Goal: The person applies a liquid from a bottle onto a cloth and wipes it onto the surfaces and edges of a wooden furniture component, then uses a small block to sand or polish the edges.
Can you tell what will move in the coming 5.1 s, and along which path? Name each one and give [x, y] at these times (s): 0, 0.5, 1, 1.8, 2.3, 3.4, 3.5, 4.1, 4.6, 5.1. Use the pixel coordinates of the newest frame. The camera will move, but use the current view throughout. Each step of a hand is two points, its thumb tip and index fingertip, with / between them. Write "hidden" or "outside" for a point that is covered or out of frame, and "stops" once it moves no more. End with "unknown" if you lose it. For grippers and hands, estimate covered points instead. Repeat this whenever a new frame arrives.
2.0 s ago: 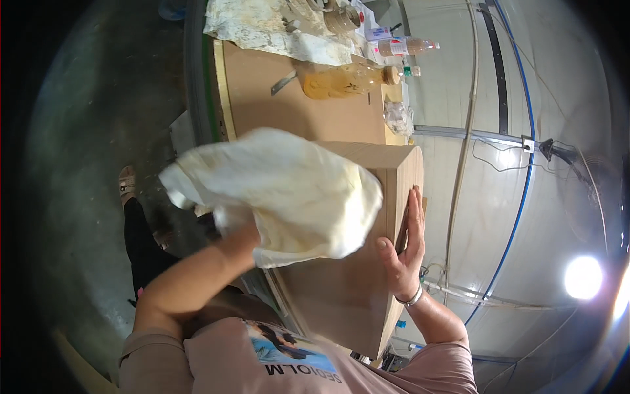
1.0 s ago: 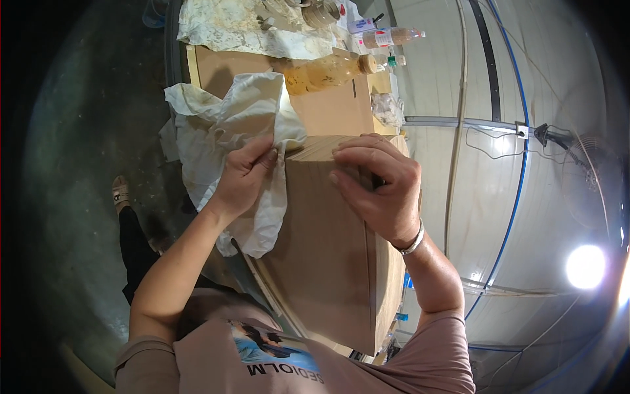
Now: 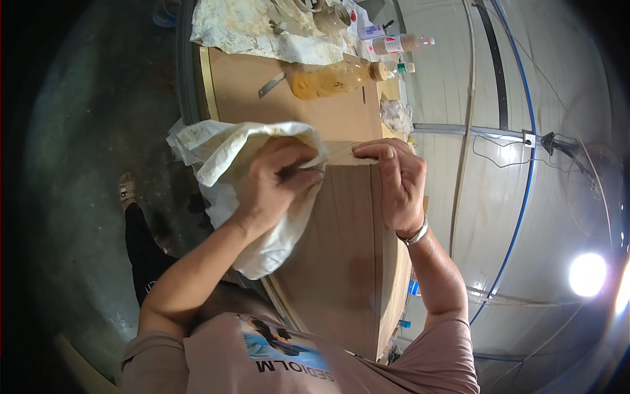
white stained cloth: [241, 182] [250, 161] [245, 149] [272, 142] [296, 160] [194, 217] [173, 212] [188, 194] [229, 236] [229, 194]
plastic bottle of amber liquid: [335, 79] [335, 79] [335, 79] [335, 79] [335, 79] [335, 79] [335, 79] [335, 79] [318, 64] [187, 138]
left hand: [313, 166]/[310, 151] [346, 151]/[346, 144] [329, 149]/[323, 148] [364, 150]/[359, 141] [339, 186]/[343, 173] [192, 227]/[210, 199] [178, 233]/[195, 222] [284, 97]/[295, 81] [305, 84]/[323, 70] [155, 146]/[207, 117]
right hand: [382, 147]/[363, 155] [376, 154]/[365, 152] [361, 182]/[363, 159] [379, 143]/[371, 156] [371, 146]/[366, 158] [228, 230]/[234, 126] [198, 239]/[193, 157] [208, 258]/[199, 241] [242, 250]/[233, 229] [243, 193]/[229, 175]

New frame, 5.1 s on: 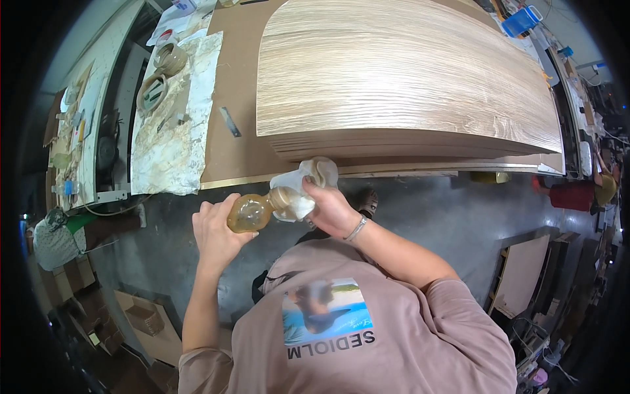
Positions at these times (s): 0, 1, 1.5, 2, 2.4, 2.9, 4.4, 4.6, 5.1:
white stained cloth: [303, 187] [305, 189] [306, 196] [335, 204] [460, 218] [547, 177] [509, 144] [513, 134] [514, 143]
plastic bottle of amber liquid: [254, 212] [244, 210] [248, 216] [252, 209] outside [474, 16] [500, 23] stops
left hand: [254, 235]/[241, 199] [237, 231]/[225, 198] [239, 236]/[228, 204] [255, 240]/[239, 187] [415, 33]/outside [431, 49]/[404, 17] [523, 143]/[546, 120] [524, 139]/[548, 120] [522, 138]/[549, 120]
right hand: [304, 178]/[290, 181] [312, 179]/[297, 179] [316, 184]/[301, 184] [362, 194]/[337, 187] [492, 231]/[478, 210] [542, 181]/[535, 171] [492, 158]/[498, 144] [508, 143]/[511, 126] [501, 150]/[507, 138]

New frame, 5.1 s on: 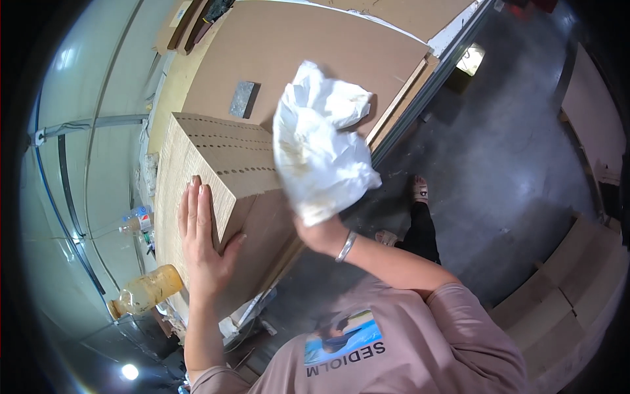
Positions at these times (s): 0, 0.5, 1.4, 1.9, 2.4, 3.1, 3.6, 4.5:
white stained cloth: [322, 143] [312, 132] [303, 142] [310, 138] [316, 132] [211, 251] [227, 241] [227, 242]
right hand: [288, 209]/[279, 190] [276, 212]/[272, 198] [256, 197]/[260, 167] [256, 188]/[260, 160] [275, 162]/[281, 137] [279, 210]/[247, 175] [258, 191]/[236, 181] [263, 95]/[255, 77]

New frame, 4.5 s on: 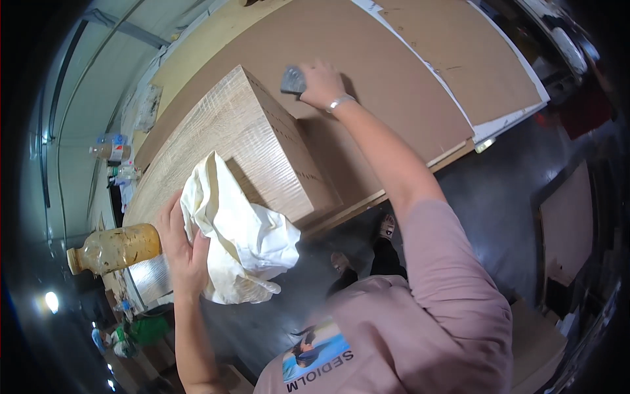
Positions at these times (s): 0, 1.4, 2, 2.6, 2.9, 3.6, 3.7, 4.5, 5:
white stained cloth: [236, 231] [249, 244] [245, 246] [236, 245] [238, 246] [236, 241] [237, 242] stops
gray sanding block: [293, 81] [332, 203] [353, 213] [348, 228] [353, 240] [348, 224] [365, 181] [362, 162] [362, 162]
left hand: [205, 229]/[189, 194] [225, 241]/[219, 199] [219, 237]/[210, 194] [211, 233]/[202, 193] [210, 235]/[203, 195] [208, 235]/[200, 194] [211, 234]/[203, 192] [211, 235]/[202, 193] [216, 238]/[204, 192]
right hand: [308, 93]/[308, 71] [341, 225]/[346, 182] [347, 235]/[357, 201] [343, 238]/[350, 210] [351, 239]/[359, 212] [341, 239]/[353, 206] [360, 200]/[369, 169] [330, 199]/[332, 190] [354, 157]/[341, 139]

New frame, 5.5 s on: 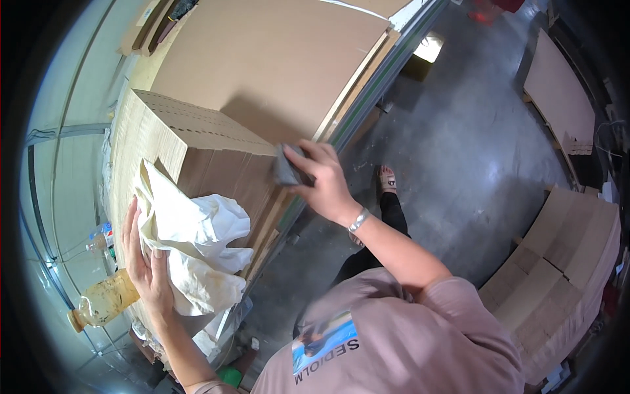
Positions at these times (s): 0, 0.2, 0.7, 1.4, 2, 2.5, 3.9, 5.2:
white stained cloth: [192, 239] [193, 239] [194, 241] [192, 242] [199, 233] [150, 209] [152, 241] [152, 241]
gray sanding block: [292, 165] [280, 156] [293, 159] [274, 123] [274, 95] stops
thin black scraper blade: hidden hidden hidden hidden hidden hidden [137, 244] [205, 303]
left hand: [160, 244]/[140, 208] [159, 244]/[139, 209] [159, 243]/[141, 208] [158, 245]/[140, 209] [165, 243]/[146, 206] [102, 237]/[79, 226] [155, 253]/[155, 251] [153, 357]/[151, 358]
right hand: [293, 188]/[285, 149] [294, 178]/[279, 148] [299, 176]/[282, 147] [280, 141]/[261, 112] [269, 161]/[266, 147] [302, 142]/[291, 131] [306, 141]/[305, 130] [174, 373]/[166, 369]

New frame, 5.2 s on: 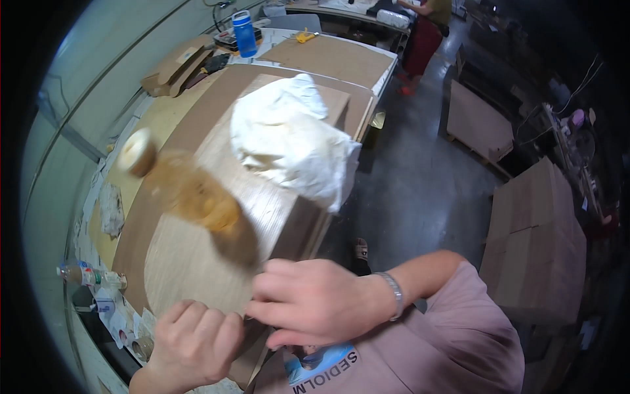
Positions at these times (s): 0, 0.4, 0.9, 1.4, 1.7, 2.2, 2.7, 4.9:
white stained cloth: [293, 140] [293, 140] [299, 185] [310, 190] stops
thin black scraper blade: [246, 320] [309, 274] [305, 192] [278, 203] [267, 210] [262, 210] [279, 209] [274, 210]
left hand: [227, 329]/[228, 322] [370, 198]/[369, 182] [302, 106]/[302, 93] [295, 107]/[295, 96] [295, 107]/[292, 96] unknown
right hand: [284, 327]/[276, 311] [380, 206]/[381, 197] [349, 156]/[348, 153] [334, 152]/[336, 156] [335, 146]/[339, 152] [337, 142]/[340, 146] [337, 150]/[339, 154] [336, 152]/[340, 157]

